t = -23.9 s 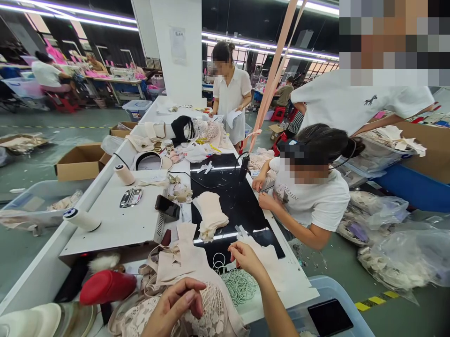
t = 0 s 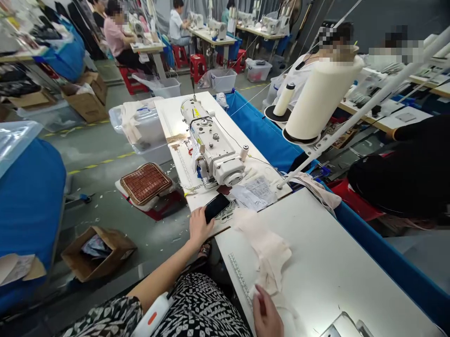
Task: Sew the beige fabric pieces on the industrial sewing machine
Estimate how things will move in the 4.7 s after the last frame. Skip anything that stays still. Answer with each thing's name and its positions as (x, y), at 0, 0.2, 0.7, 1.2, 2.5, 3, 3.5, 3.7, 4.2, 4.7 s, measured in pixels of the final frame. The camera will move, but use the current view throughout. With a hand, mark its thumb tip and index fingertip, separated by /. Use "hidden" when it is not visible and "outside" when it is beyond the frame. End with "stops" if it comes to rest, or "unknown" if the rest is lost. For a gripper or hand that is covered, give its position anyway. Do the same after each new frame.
black charging cable: hidden hidden hidden (197, 222) (199, 221) (199, 221) (197, 219) (196, 220) (190, 228) (196, 244)
left hand: (212, 218)/(208, 207) (216, 213)/(210, 198) (220, 211)/(216, 196) (199, 220)/(196, 212) (198, 220)/(193, 225) (198, 221)/(193, 225) (197, 219)/(194, 228) (196, 219)/(193, 229) (189, 228)/(187, 240) (189, 234)/(190, 251)
right hand: (256, 297)/(254, 289) (236, 264)/(236, 256) (231, 271)/(233, 264) (213, 235)/(211, 233) (208, 225)/(212, 224) (205, 225)/(199, 208) (209, 226)/(199, 210) (209, 229)/(199, 211) (212, 223)/(203, 208) (187, 272)/(188, 269)

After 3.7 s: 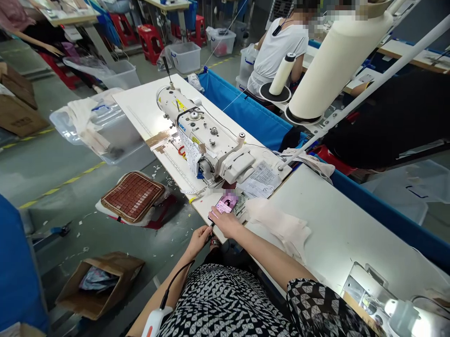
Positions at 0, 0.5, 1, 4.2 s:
black charging cable: (212, 227) (209, 237) (222, 251) hidden
left hand: (212, 226)/(210, 235) (210, 239)/(210, 250) (221, 251)/(225, 268) unknown
right hand: (227, 230)/(210, 215) (228, 224)/(213, 210) (218, 279)/(216, 275) unknown

